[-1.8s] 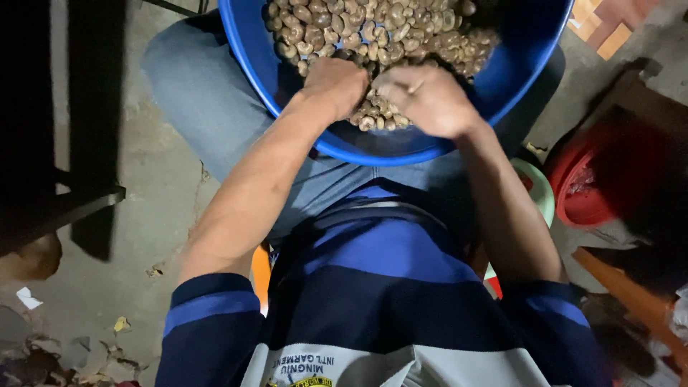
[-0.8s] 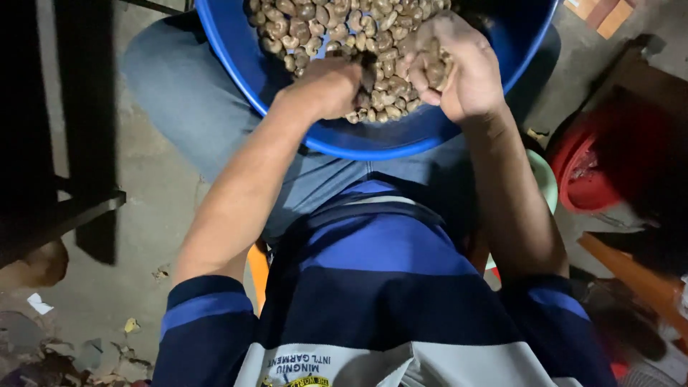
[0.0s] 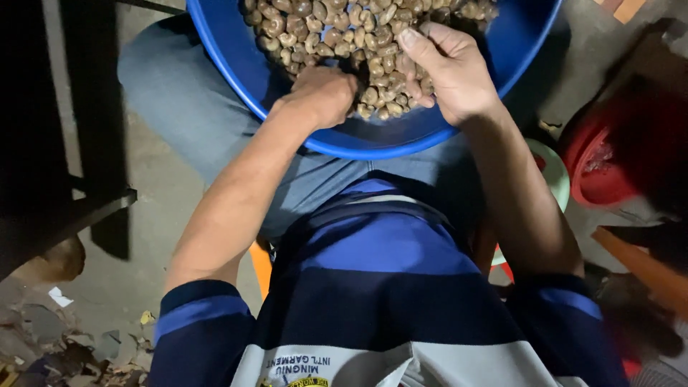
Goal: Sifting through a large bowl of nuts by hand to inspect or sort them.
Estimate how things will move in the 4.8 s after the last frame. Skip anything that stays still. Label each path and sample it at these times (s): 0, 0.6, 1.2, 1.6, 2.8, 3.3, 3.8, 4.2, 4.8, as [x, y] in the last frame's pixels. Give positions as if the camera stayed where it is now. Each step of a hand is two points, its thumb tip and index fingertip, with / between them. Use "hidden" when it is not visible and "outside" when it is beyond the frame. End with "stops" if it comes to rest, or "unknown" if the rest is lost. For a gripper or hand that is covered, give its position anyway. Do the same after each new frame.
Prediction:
left hand: [337, 107]/[337, 106] [319, 67]/[339, 45] [306, 50]/outside [304, 51]/[312, 16] [303, 9]/outside outside outside outside outside
right hand: [407, 38]/[403, 55] [373, 108]/[371, 100] [386, 93]/[380, 78] [392, 59]/[392, 22] [385, 33]/outside outside outside outside outside

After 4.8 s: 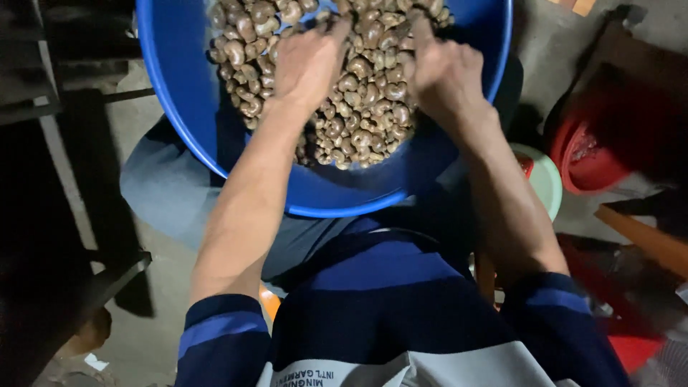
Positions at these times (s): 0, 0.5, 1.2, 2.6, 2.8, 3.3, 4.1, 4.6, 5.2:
left hand: [331, 53]/[342, 26] [335, 44]/[339, 30] [331, 79]/[336, 62] [329, 144]/[336, 140] [319, 139]/[328, 134] [342, 149]/[359, 132] [340, 128]/[336, 119] [346, 123]/[345, 124] [306, 151]/[301, 149]
right hand: [407, 47]/[420, 12] [404, 69]/[413, 52] [377, 128]/[367, 117] [391, 140]/[400, 141] [375, 146]/[384, 150] [398, 91]/[401, 80] [385, 142]/[394, 146] [384, 116]/[375, 111] [378, 86]/[377, 107]

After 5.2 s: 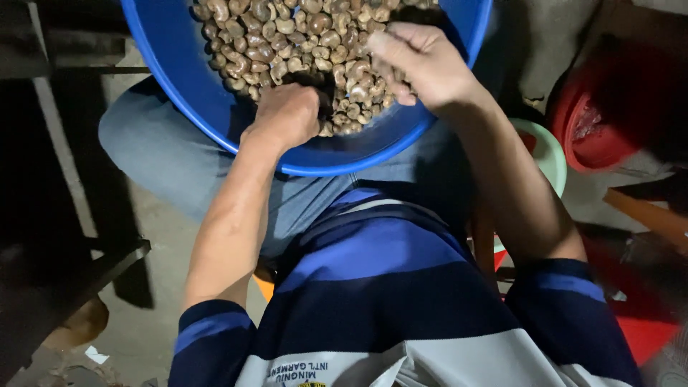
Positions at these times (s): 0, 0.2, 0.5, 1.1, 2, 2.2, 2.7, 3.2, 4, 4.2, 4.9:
handful of cashew nuts: [396, 71] [398, 70] [401, 69] [407, 66] [350, 92] [350, 109] [515, 154] [494, 183] hidden hidden hidden
left hand: [304, 124]/[299, 122] [301, 119]/[305, 107] [309, 119]/[311, 104] [334, 116]/[334, 115] [358, 92]/[362, 73] [360, 117]/[368, 94] [420, 59]/[433, 9] [340, 64]/[340, 14] [360, 88]/[362, 61] [359, 81]/[357, 65] [350, 77]/[353, 72]
right hand: [374, 43]/[374, 67] [356, 105]/[351, 104] [352, 123]/[358, 116] [396, 23]/[372, 38] [361, 63]/[341, 85] [351, 75]/[338, 95] [545, 124]/[500, 132] [503, 186]/[500, 174] [499, 171]/[517, 150] [503, 141]/[501, 130] [392, 83]/[402, 91]

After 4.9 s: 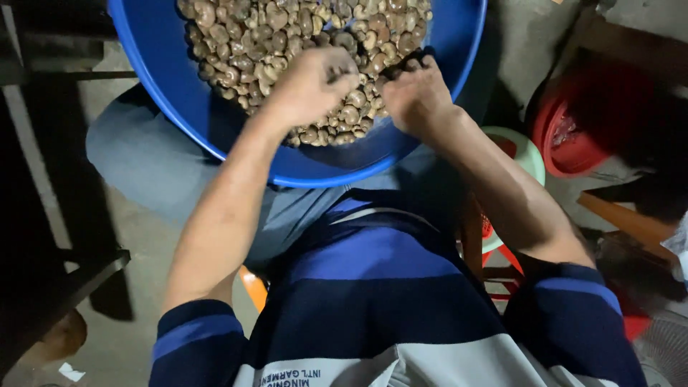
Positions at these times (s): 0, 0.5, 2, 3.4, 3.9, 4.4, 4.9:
handful of cashew nuts: hidden [406, 55] hidden hidden [383, 34] hidden hidden
left hand: [351, 80]/[354, 76] [355, 102]/[343, 104] [352, 113]/[337, 116] [337, 70]/[342, 45] [335, 18]/[335, 17] [332, 19]/[331, 20] [323, 99]/[324, 95]
right hand: [390, 88]/[400, 95] [418, 53]/[394, 39] [382, 39]/[393, 41] [378, 43]/[374, 19] [355, 45]/[354, 27] [388, 59]/[376, 59] [413, 2]/[423, 13]

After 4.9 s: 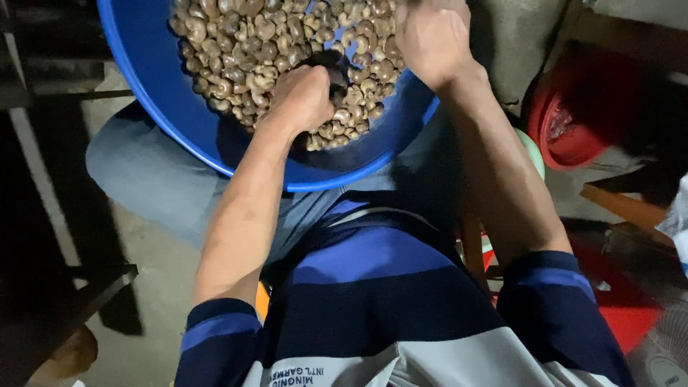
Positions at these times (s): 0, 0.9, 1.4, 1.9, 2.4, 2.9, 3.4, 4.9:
handful of cashew nuts: hidden hidden hidden [393, 1] [391, 25] [388, 46] hidden [436, 25]
left hand: [319, 104]/[319, 100] [324, 54]/[320, 33] [324, 51]/[322, 35] [315, 80]/[325, 67] [320, 60]/[319, 39] [318, 73]/[322, 45] [312, 44]/[313, 31] [338, 27]/[331, 38]
right hand: [402, 6]/[413, 16] [386, 22]/[385, 7] outside outside [366, 52]/[365, 26] [367, 17]/[360, 5] outside/[383, 3] outside

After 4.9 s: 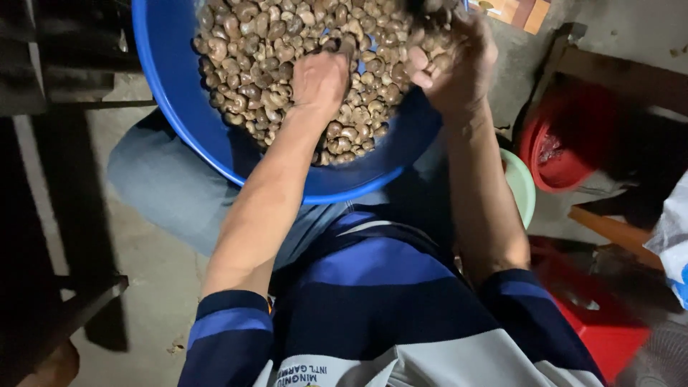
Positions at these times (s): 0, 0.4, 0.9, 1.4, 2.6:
handful of cashew nuts: [435, 52] [443, 63] [433, 78] [380, 99] [477, 189]
left hand: [343, 50]/[336, 59] [330, 67]/[330, 61] [335, 64]/[337, 46] [392, 77]/[394, 65] [355, 135]/[355, 113]
right hand: [466, 18]/[432, 12] [463, 21]/[438, 32] [448, 34]/[423, 52] [395, 68]/[362, 76] [477, 176]/[466, 180]

